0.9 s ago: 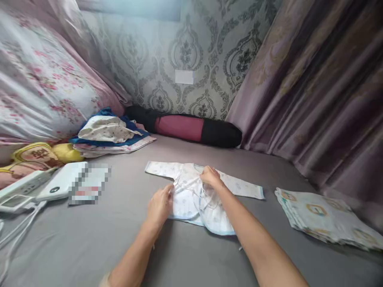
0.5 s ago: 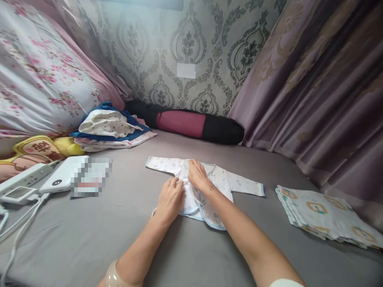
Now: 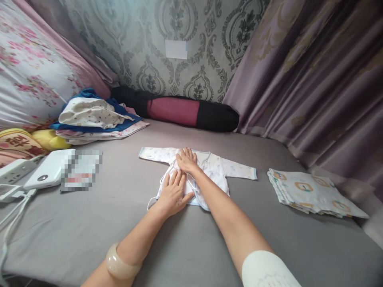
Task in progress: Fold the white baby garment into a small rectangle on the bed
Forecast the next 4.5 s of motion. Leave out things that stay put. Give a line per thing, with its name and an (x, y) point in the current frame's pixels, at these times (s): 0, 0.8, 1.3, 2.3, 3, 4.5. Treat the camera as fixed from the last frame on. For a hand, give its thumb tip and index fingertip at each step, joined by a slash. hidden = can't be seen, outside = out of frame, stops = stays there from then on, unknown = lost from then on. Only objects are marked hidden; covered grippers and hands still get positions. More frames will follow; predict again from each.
left hand: (193, 193)/(187, 174) (189, 190)/(196, 192) (194, 191)/(200, 186) (209, 174)/(209, 166) (230, 177)/(227, 177) (224, 174)/(221, 164)
right hand: (177, 153)/(181, 149) (207, 159)/(203, 157) (201, 180)/(199, 167) (201, 212)/(199, 193) (231, 198)/(230, 202) (251, 170)/(252, 169)

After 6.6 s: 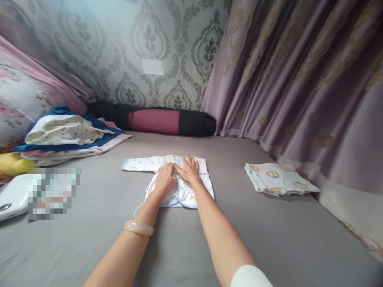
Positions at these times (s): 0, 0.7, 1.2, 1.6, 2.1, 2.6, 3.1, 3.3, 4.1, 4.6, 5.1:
left hand: (173, 173)/(176, 168) (174, 173)/(174, 163) (177, 173)/(178, 163) (182, 174)/(183, 166) (184, 176)/(183, 166) (186, 178)/(183, 167) (185, 178)/(184, 167) (186, 186)/(186, 175) (151, 176)/(153, 177) (156, 174)/(155, 175) (153, 187)/(143, 195)
right hand: (175, 164)/(183, 158) (185, 163)/(179, 160) (185, 158)/(183, 158) (187, 162)/(186, 158) (188, 164)/(193, 158) (194, 165)/(200, 160) (195, 172)/(197, 162) (190, 186)/(190, 174) (183, 187)/(181, 176) (163, 203)/(161, 190) (163, 202)/(160, 191)

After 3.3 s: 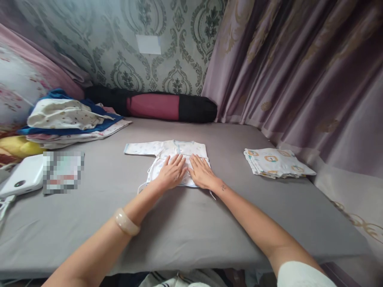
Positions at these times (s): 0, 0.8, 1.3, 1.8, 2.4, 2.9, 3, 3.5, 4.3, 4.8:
left hand: (186, 168)/(186, 158) (152, 158)/(154, 160) (157, 157)/(157, 158) (154, 168)/(146, 175) (144, 148)/(141, 152) (177, 171)/(177, 171) (178, 175)/(179, 175) (185, 171)/(182, 161) (177, 171)/(173, 160) (175, 164)/(173, 157)
right hand: (189, 168)/(190, 158) (183, 169)/(181, 159) (164, 181)/(162, 171) (164, 181)/(161, 172) (205, 160)/(200, 156) (213, 195)/(216, 200) (209, 195)/(212, 202) (191, 157)/(192, 149) (182, 145)/(193, 142) (181, 141)/(186, 137)

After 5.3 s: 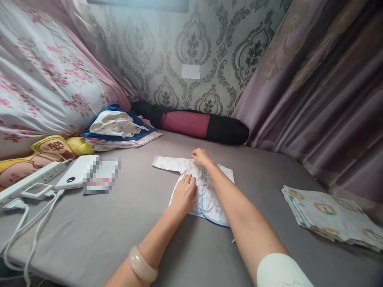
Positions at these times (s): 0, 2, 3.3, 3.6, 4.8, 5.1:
white baby garment: (202, 187) (205, 186) (206, 189) stops
left hand: (195, 185)/(197, 179) (201, 185)/(200, 177) (196, 185)/(193, 186) (197, 183)/(194, 185) (207, 173)/(204, 166) (206, 171)/(201, 162)

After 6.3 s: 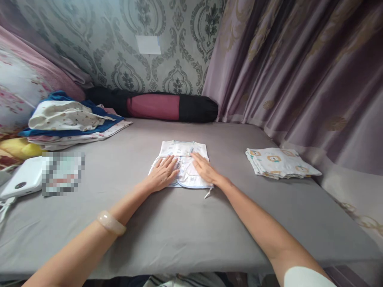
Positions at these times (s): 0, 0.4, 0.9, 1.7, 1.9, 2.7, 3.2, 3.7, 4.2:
white baby garment: (182, 164) (183, 165) (183, 165) (183, 155) (183, 151) stops
left hand: (177, 171)/(177, 160) (154, 172)/(153, 165) (156, 180)/(157, 170) (156, 160)/(160, 160) (158, 152)/(159, 156) (160, 147)/(161, 143) (178, 147)/(180, 142) (181, 150)/(181, 143) (179, 147)/(178, 142)
right hand: (194, 164)/(190, 155) (214, 175)/(215, 180) (216, 180)/(207, 175) (210, 165)/(204, 162) (210, 157)/(204, 153) (208, 147)/(208, 145) (188, 147)/(186, 142) (183, 150)/(182, 143) (185, 149)/(184, 143)

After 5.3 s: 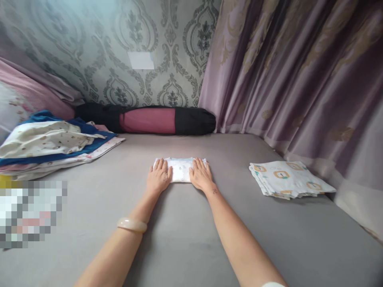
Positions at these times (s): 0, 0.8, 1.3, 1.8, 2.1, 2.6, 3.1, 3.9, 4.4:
white baby garment: (181, 170) (181, 170) (181, 171) (181, 171) (183, 180) (183, 183) stops
left hand: (171, 168)/(168, 162) (165, 168)/(162, 162) (158, 167)/(153, 172) (160, 167)/(155, 171) (160, 176)/(153, 171) (179, 182)/(180, 174) (182, 184)/(183, 175) (179, 185)/(180, 173) (175, 184)/(175, 173)
right hand: (191, 169)/(194, 160) (198, 167)/(202, 159) (204, 166)/(207, 168) (203, 168)/(206, 165) (207, 176)/(210, 171) (188, 182)/(187, 172) (185, 185)/(183, 175) (189, 185)/(185, 175) (193, 183)/(195, 171)

